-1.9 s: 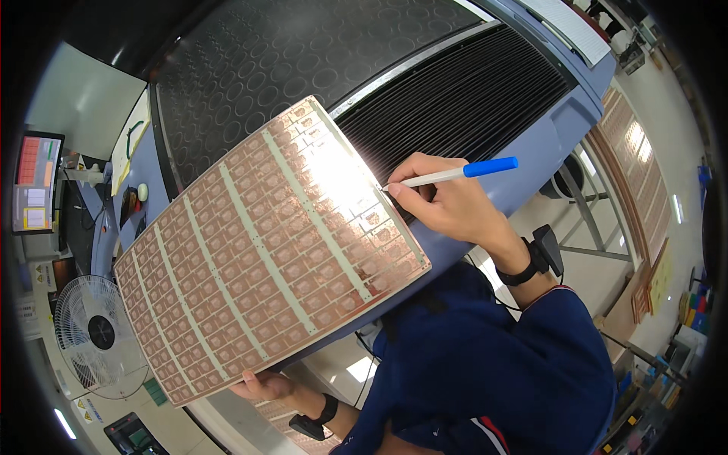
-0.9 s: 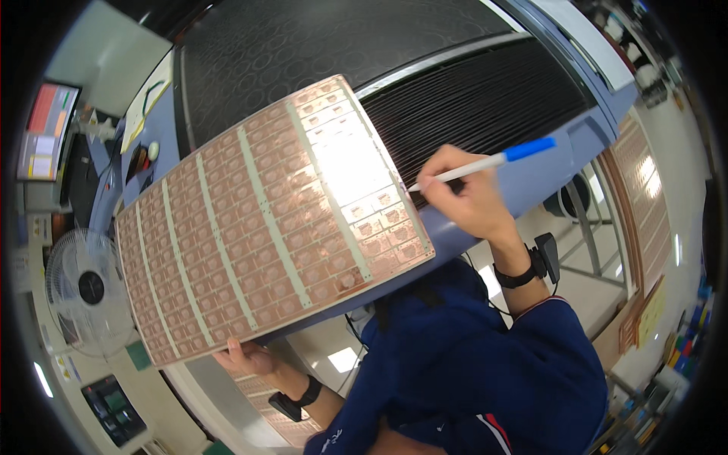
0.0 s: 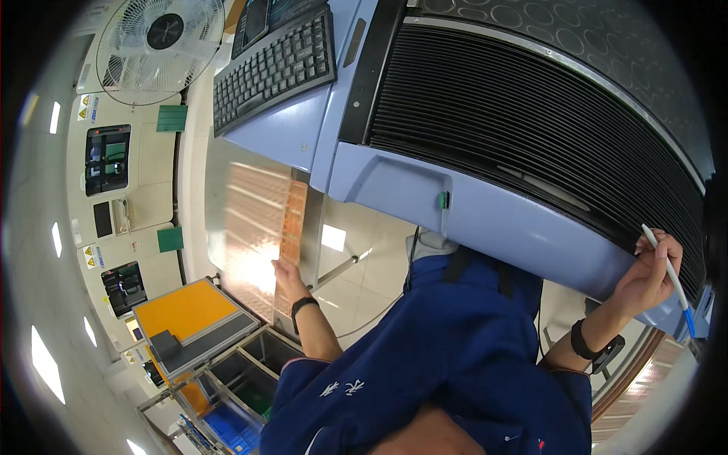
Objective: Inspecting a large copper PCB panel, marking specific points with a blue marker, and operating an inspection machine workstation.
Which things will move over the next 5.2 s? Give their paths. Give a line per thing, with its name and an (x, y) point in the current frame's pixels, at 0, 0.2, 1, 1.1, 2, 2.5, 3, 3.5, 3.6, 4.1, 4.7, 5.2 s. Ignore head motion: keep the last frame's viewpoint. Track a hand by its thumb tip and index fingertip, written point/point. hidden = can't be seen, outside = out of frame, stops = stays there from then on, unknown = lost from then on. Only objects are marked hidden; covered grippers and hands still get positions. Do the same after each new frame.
copper PCB panel: (259, 241) (264, 246) (285, 235) (247, 258) stops
copper PCB panel: (643, 381) (643, 381) (643, 381) (643, 381) (643, 381) (643, 381) (639, 412) hidden hidden hidden (582, 12) (590, 15)
white marker with blue cap: (672, 278) (673, 276) (665, 289) (665, 282) (644, 378) (596, 388) (581, 452) hidden hidden (662, 135) (600, 116) (584, 125)
left hand: (264, 263)/(269, 258) (280, 263)/(285, 256) (313, 242)/(312, 240) (304, 254)/(304, 248) (305, 216)/(305, 215) (255, 191)/(258, 184) (293, 102)/(295, 89) (301, 101)/(309, 89) (306, 105)/(313, 95) (297, 106)/(305, 96) (277, 107)/(279, 96) (263, 89)/(257, 84)
right hand: (662, 247)/(658, 238) (664, 246)/(660, 237) (655, 250)/(654, 243) (649, 239)/(648, 235) (647, 376)/(651, 392) (603, 384)/(593, 399) (605, 433)/(607, 432) unknown

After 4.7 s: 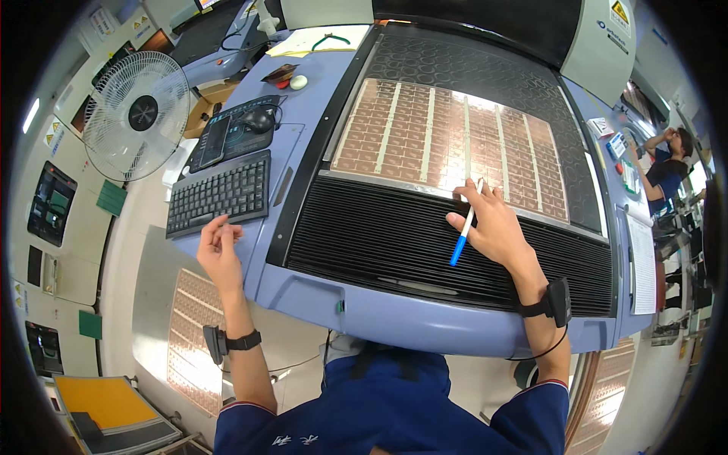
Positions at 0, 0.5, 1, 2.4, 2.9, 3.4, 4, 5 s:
white marker with blue cap: (468, 223) (455, 233) (446, 204) (290, 160) (285, 167) stops
left hand: (224, 225)/(226, 216) (214, 206)/(210, 200) (431, 224)/(417, 217) (300, 174)/(282, 175) (107, 248)/(96, 195) unknown
right hand: (449, 217)/(461, 192) (439, 233)/(453, 203) (437, 196)/(454, 158) (459, 195)/(458, 175) (458, 188)/(458, 165) (487, 200)/(483, 179) (620, 284)/(601, 268) (640, 241)/(614, 233)

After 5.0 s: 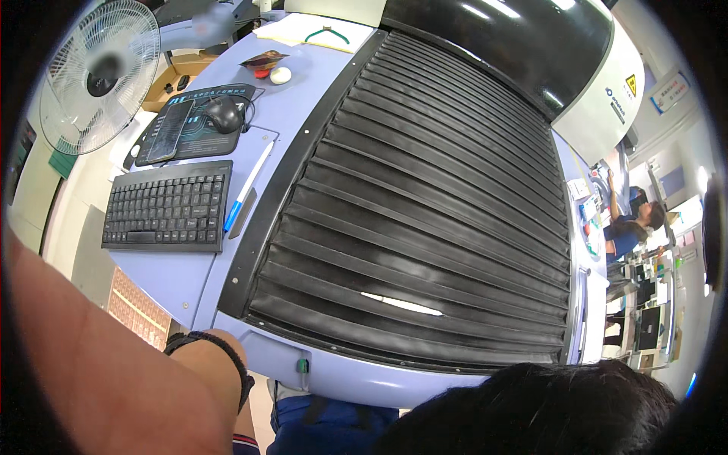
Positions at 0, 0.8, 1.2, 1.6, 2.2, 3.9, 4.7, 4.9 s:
copper PCB panel: hidden hidden hidden hidden hidden (445, 189) (432, 181) (454, 161)
right hand: (623, 367)/(605, 357) (626, 365)/(604, 355) (627, 363)/(603, 354) (626, 364)/(600, 355) (630, 363)/(602, 355) (493, 238)/(496, 228) (461, 254)/(477, 224) (511, 222)/(518, 213)

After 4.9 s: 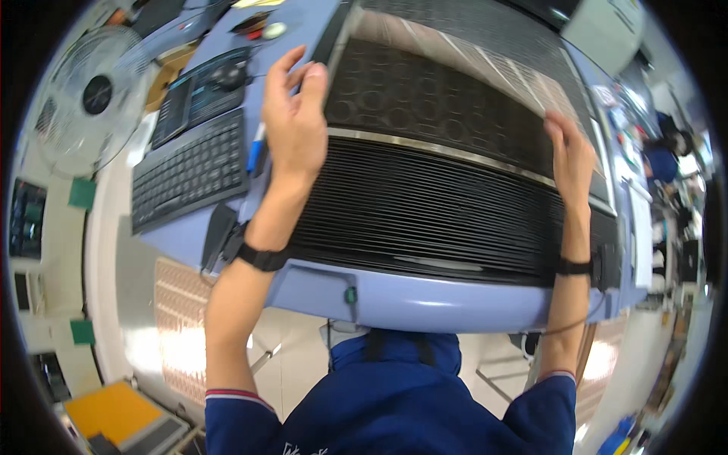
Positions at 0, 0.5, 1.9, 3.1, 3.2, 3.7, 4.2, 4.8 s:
copper PCB panel: (472, 63) (499, 56) (472, 95) (472, 95) hidden hidden hidden hidden
white marker with blue cap: hidden hidden hidden (421, 122) (426, 117) (464, 158) (468, 174) (465, 174)
left hand: (314, 67)/(305, 51) (402, 138)/(396, 87) (188, 205)/(168, 198) (411, 145)/(408, 142) (412, 141)/(409, 138) (445, 177)/(435, 171) (450, 191)/(441, 184) (447, 191)/(440, 184)
right hand: (547, 124)/(552, 115) (537, 119)/(508, 124) (485, 183)/(497, 169) (467, 247)/(454, 208) (474, 257)/(462, 221) (481, 261)/(469, 224) (492, 253)/(469, 221) (462, 261)/(456, 235)

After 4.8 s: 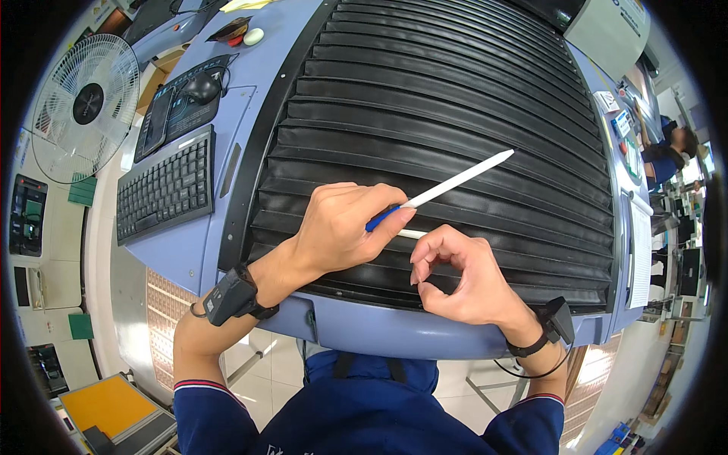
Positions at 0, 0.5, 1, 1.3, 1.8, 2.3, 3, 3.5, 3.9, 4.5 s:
white marker with blue cap: (439, 189) (439, 189) (439, 189) (439, 191) (441, 202) (441, 202) (441, 205) (444, 223) (442, 213) (453, 234)
left hand: (408, 213)/(399, 206) (408, 214)/(397, 204) (407, 215)/(398, 205) (402, 215)/(398, 205) (403, 222)/(401, 212) (408, 222)/(402, 214) (408, 224)/(400, 216) (406, 253)/(405, 237) (402, 244)/(409, 221) (425, 254)/(433, 239)
right hand: (423, 288)/(415, 262) (423, 279)/(408, 247) (423, 287)/(411, 252) (437, 269)/(416, 242) (433, 270)/(422, 248) (430, 280)/(417, 246) (445, 286)/(411, 249) (496, 292)/(450, 249) (495, 288)/(460, 249) (454, 231)/(457, 195)

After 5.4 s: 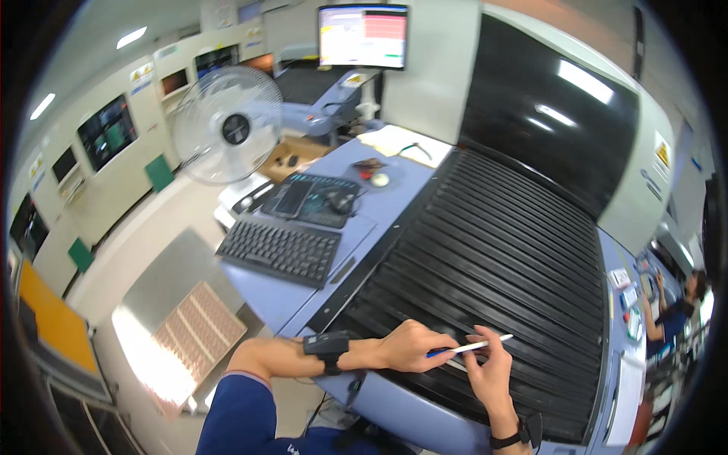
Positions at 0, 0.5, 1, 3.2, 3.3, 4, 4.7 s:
copper PCB panel: hidden hidden hidden (494, 277) (494, 277) (404, 311) (389, 328)
white marker with blue cap: (470, 347) (477, 345) (478, 347) (501, 332) (500, 334) (443, 434) (505, 420)
left hand: (451, 355)/(456, 347) (457, 357)/(454, 350) (462, 358)/(453, 353) (414, 285)/(409, 258) (415, 283)/(409, 256) (339, 343)/(328, 302) (262, 329)/(266, 303)
right hand: (468, 350)/(478, 328) (478, 348)/(485, 323) (482, 350)/(488, 326) (499, 331)/(514, 315) (497, 333)/(513, 316) (446, 410)/(471, 383) (476, 403)/(476, 401)

